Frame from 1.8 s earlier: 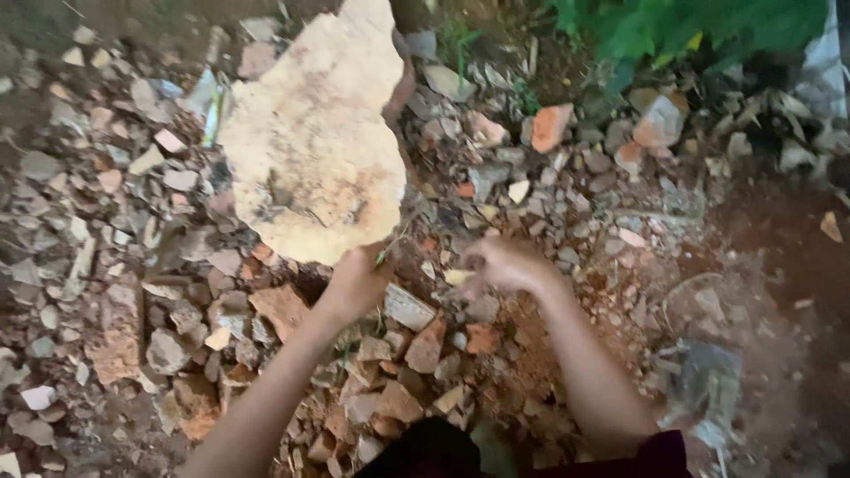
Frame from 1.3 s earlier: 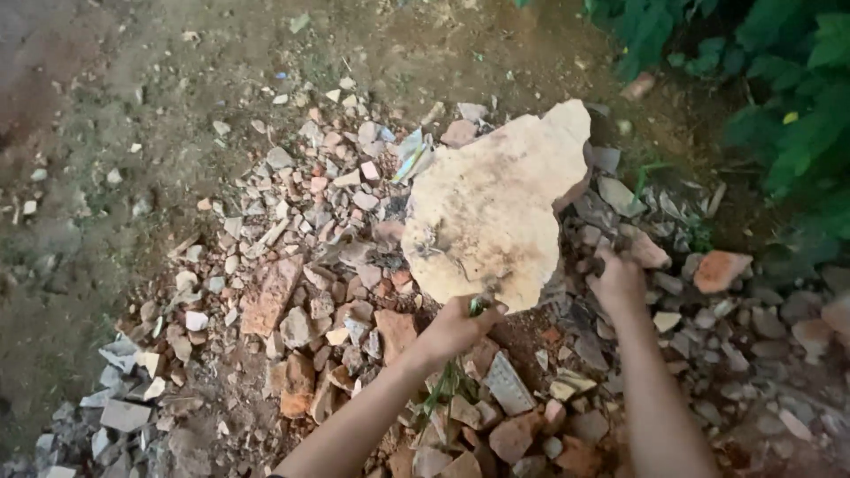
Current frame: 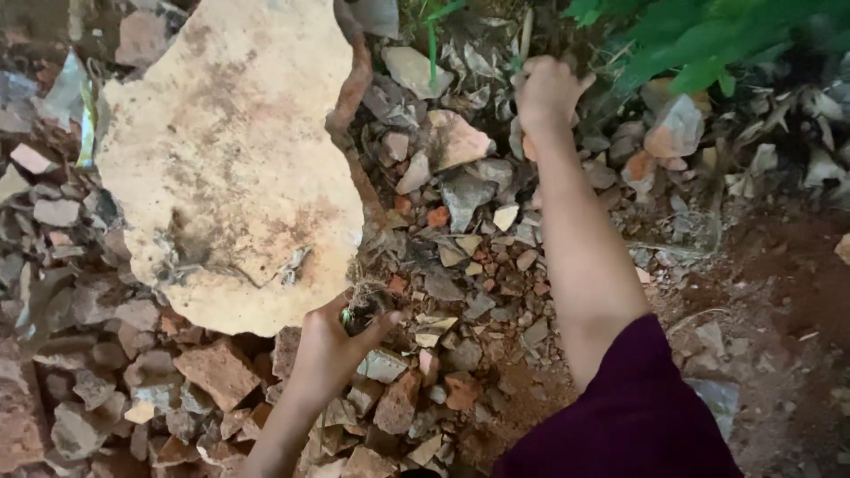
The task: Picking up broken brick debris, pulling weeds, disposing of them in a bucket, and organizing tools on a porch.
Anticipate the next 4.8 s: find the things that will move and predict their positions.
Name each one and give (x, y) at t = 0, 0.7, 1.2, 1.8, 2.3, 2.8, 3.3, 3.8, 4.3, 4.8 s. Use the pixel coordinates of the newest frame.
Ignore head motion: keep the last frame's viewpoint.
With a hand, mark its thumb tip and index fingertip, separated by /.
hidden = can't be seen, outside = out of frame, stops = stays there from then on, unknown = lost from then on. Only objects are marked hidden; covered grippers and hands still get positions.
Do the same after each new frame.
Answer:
bunch of green weeds: (356, 311) (394, 312) (291, 311) (243, 342) (294, 323) (332, 344) (383, 390) (370, 316) (296, 348) (290, 341)
orange brick fragment: (530, 146) (535, 156) (449, 265) (344, 399) stops
left hand: (387, 325)/(355, 298) (430, 327)/(405, 323) (335, 320)/(334, 317) (294, 345)/(259, 299) (341, 325)/(297, 293) (346, 297)/(312, 293) (383, 318)/(401, 315) (393, 329)/(370, 305) (372, 321)/(376, 271) (359, 312)/(387, 279)
right hand: (520, 85)/(525, 78) (516, 145)/(533, 127) (552, 176)/(551, 173) (442, 258)/(430, 252) (423, 181)/(388, 123) (413, 215)/(411, 193) (492, 245)/(499, 240) (494, 219)/(511, 189) (455, 330)/(446, 283) (444, 340)/(427, 326)

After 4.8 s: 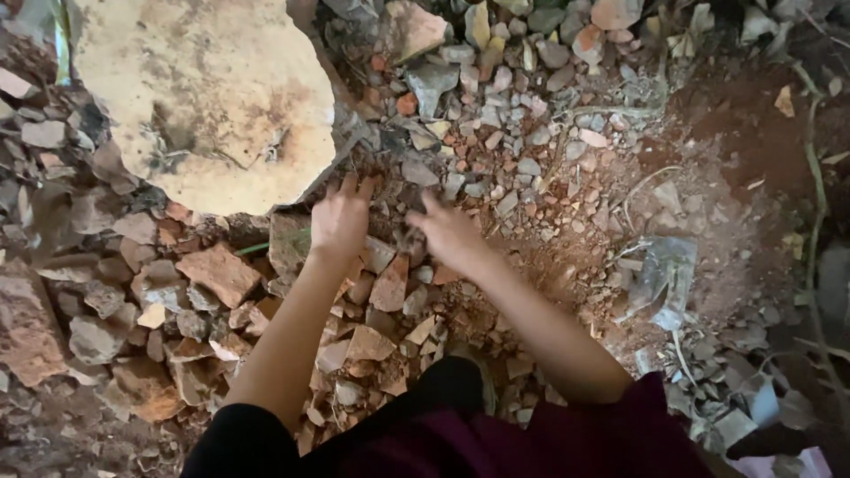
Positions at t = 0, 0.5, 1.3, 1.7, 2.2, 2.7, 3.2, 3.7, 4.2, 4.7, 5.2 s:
bunch of green weeds: (282, 242) (354, 196) (371, 204) (365, 264) (389, 278) (424, 285) (427, 293) (427, 272) (429, 267) (459, 239) (487, 233)
left hand: (342, 213)/(365, 180) (366, 207)/(358, 174) (401, 210)/(399, 191) (402, 206)/(398, 200) (436, 230)/(417, 213) (458, 207)/(473, 233) (433, 193)/(458, 224) (409, 199)/(461, 239) (410, 222)/(439, 223) (402, 205)/(431, 205) (373, 238)/(385, 209)
right hand: (423, 230)/(407, 220) (427, 244)/(405, 233) (458, 238)/(452, 232) (460, 205)/(459, 197) (508, 216)/(499, 205) (504, 206)/(496, 202) (431, 277)/(452, 249) (439, 255)/(436, 230) (422, 247)/(420, 228) (479, 198)/(482, 181) (499, 192)/(497, 165)

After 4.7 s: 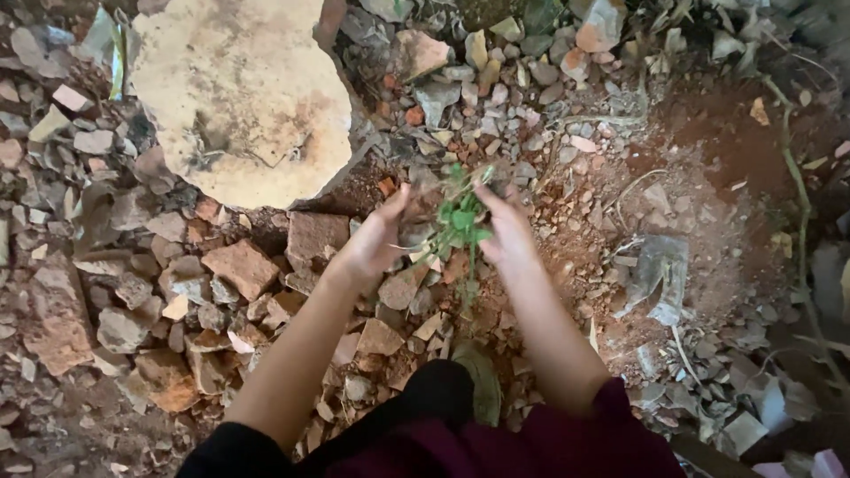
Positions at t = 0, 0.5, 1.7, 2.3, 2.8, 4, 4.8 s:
large cream concrete slab: (239, 90) (239, 90) (257, 81) (287, 94) (275, 80) (695, 407) outside
bunch of green weeds: (460, 222) (485, 220) (381, 230) (381, 223) (363, 215) outside (798, 261)
left hand: (407, 185)/(433, 191) (380, 227)/(391, 200) (219, 170)/(230, 163) (278, 188)/(289, 193) (215, 170)/(251, 168) (427, 450)/(430, 426) (746, 161)/(730, 176)
right hand: (476, 182)/(479, 169) (495, 181)/(493, 158) (357, 172)/(369, 179) (353, 164)/(372, 175) (354, 129)/(388, 132) outside outside/(806, 246)

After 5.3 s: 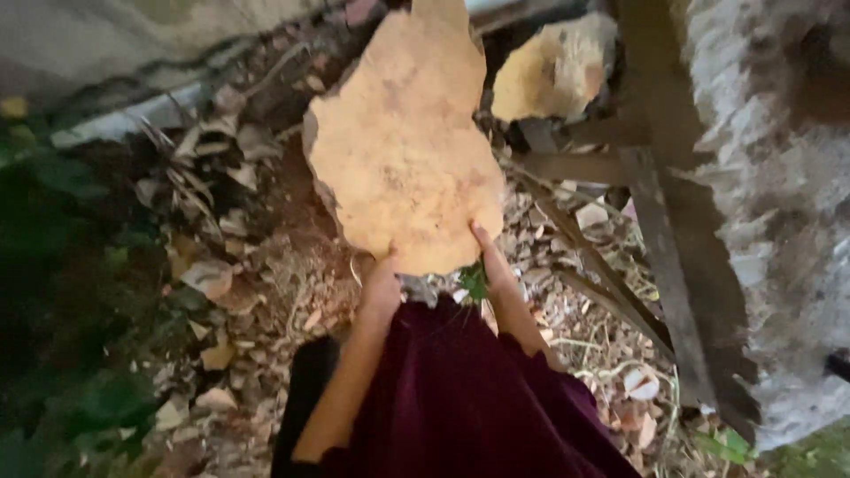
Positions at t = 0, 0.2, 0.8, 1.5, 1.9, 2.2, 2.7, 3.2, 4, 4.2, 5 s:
large cream concrete slab: (405, 153) (393, 148) (429, 138) (423, 147) (439, 150) stops
bunch of green weeds: (473, 280) (455, 287) (495, 259) (494, 204) (547, 322) (643, 392) outside outside hidden hidden outside
left hand: (393, 243)/(403, 249) (371, 243)/(364, 242) (418, 237)/(411, 233) (427, 262)/(413, 241) (439, 363)/(391, 329) outside outside unknown
right hand: (478, 228)/(469, 225) (457, 233)/(449, 231) (496, 198)/(484, 219) (491, 219)/(484, 187) (552, 261)/(542, 252) (675, 321)/(633, 324) outside unknown

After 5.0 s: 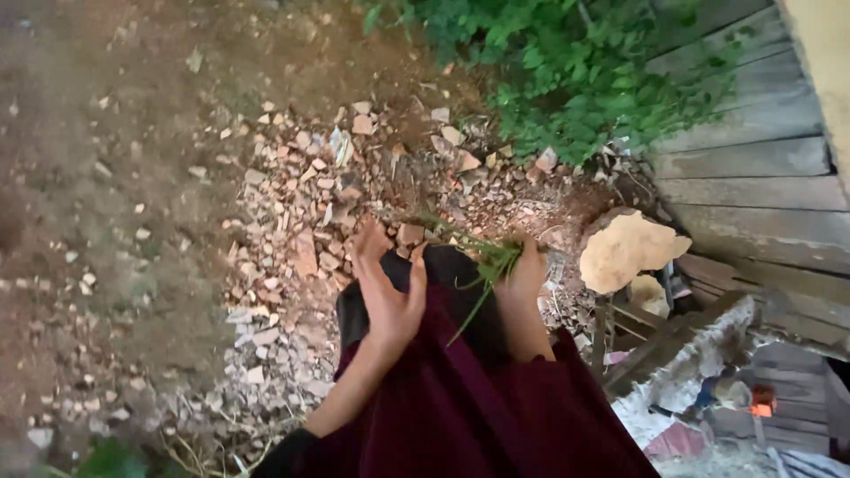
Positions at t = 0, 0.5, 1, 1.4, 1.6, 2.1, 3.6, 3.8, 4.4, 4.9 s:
bunch of green weeds: (494, 260) (471, 175) (464, 125) (461, 161) (452, 161) (447, 165) (492, 177) (467, 191) (474, 178) (493, 202)
left hand: (417, 259)/(378, 226) (468, 280)/(448, 248) (357, 144)/(344, 126) (404, 132)/(399, 115) (417, 137)/(411, 119) (419, 141)/(414, 123) (428, 142)/(424, 124) (432, 146)/(428, 127) (451, 156)/(454, 137) (452, 164)/(455, 147)
right hand: (523, 230)/(515, 235) (498, 144)/(496, 150) (474, 105)/(479, 107) (465, 128)/(461, 119) (457, 137)/(458, 136) (447, 146)/(442, 140) (496, 161)/(500, 151) (467, 173)/(478, 163) (482, 166)/(483, 161) (503, 181)/(508, 182)

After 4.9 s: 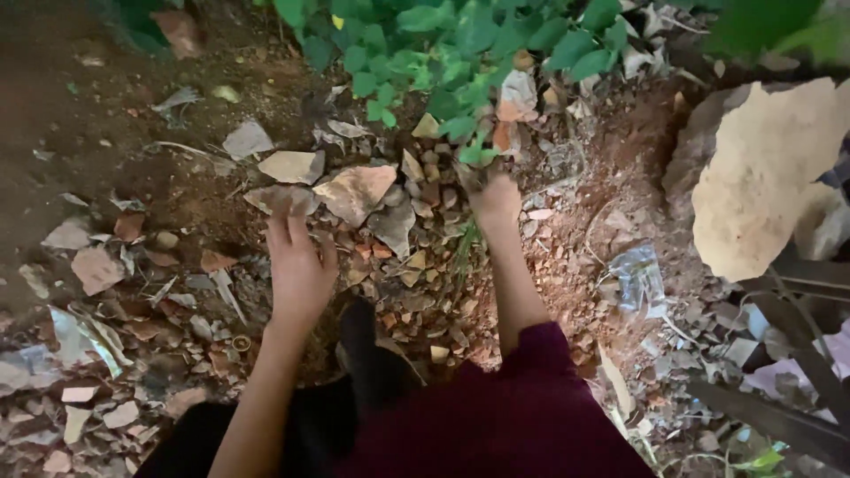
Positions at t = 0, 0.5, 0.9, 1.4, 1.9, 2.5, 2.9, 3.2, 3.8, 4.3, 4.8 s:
bunch of green weeds: (469, 232) (449, 212) (468, 209) (486, 162) (520, 181) (475, 241) (412, 217) (261, 265) (200, 284) (236, 254) (253, 231)
grey and orange brick chunk: (517, 97) (517, 97) (517, 97) (541, 99) (435, 138) stops
left hand: (327, 239)/(302, 202) (352, 260)/(336, 224) (351, 263)/(333, 225) (343, 266)/(324, 230) (347, 266)/(329, 227) (353, 264)/(335, 224) (333, 258)/(311, 224) (265, 316)/(220, 292) (173, 414)/(130, 412) (157, 324)/(119, 286) (235, 326)/(189, 278)
right hand: (462, 183)/(473, 178) (463, 166)/(475, 163) (466, 150)/(501, 156) (492, 112)/(521, 115) (529, 113)/(564, 127) (456, 201)/(474, 185) (387, 164)/(407, 150) (212, 241)/(227, 229) (189, 274)/(199, 266) (168, 233)/(110, 228) (260, 217)/(258, 218)

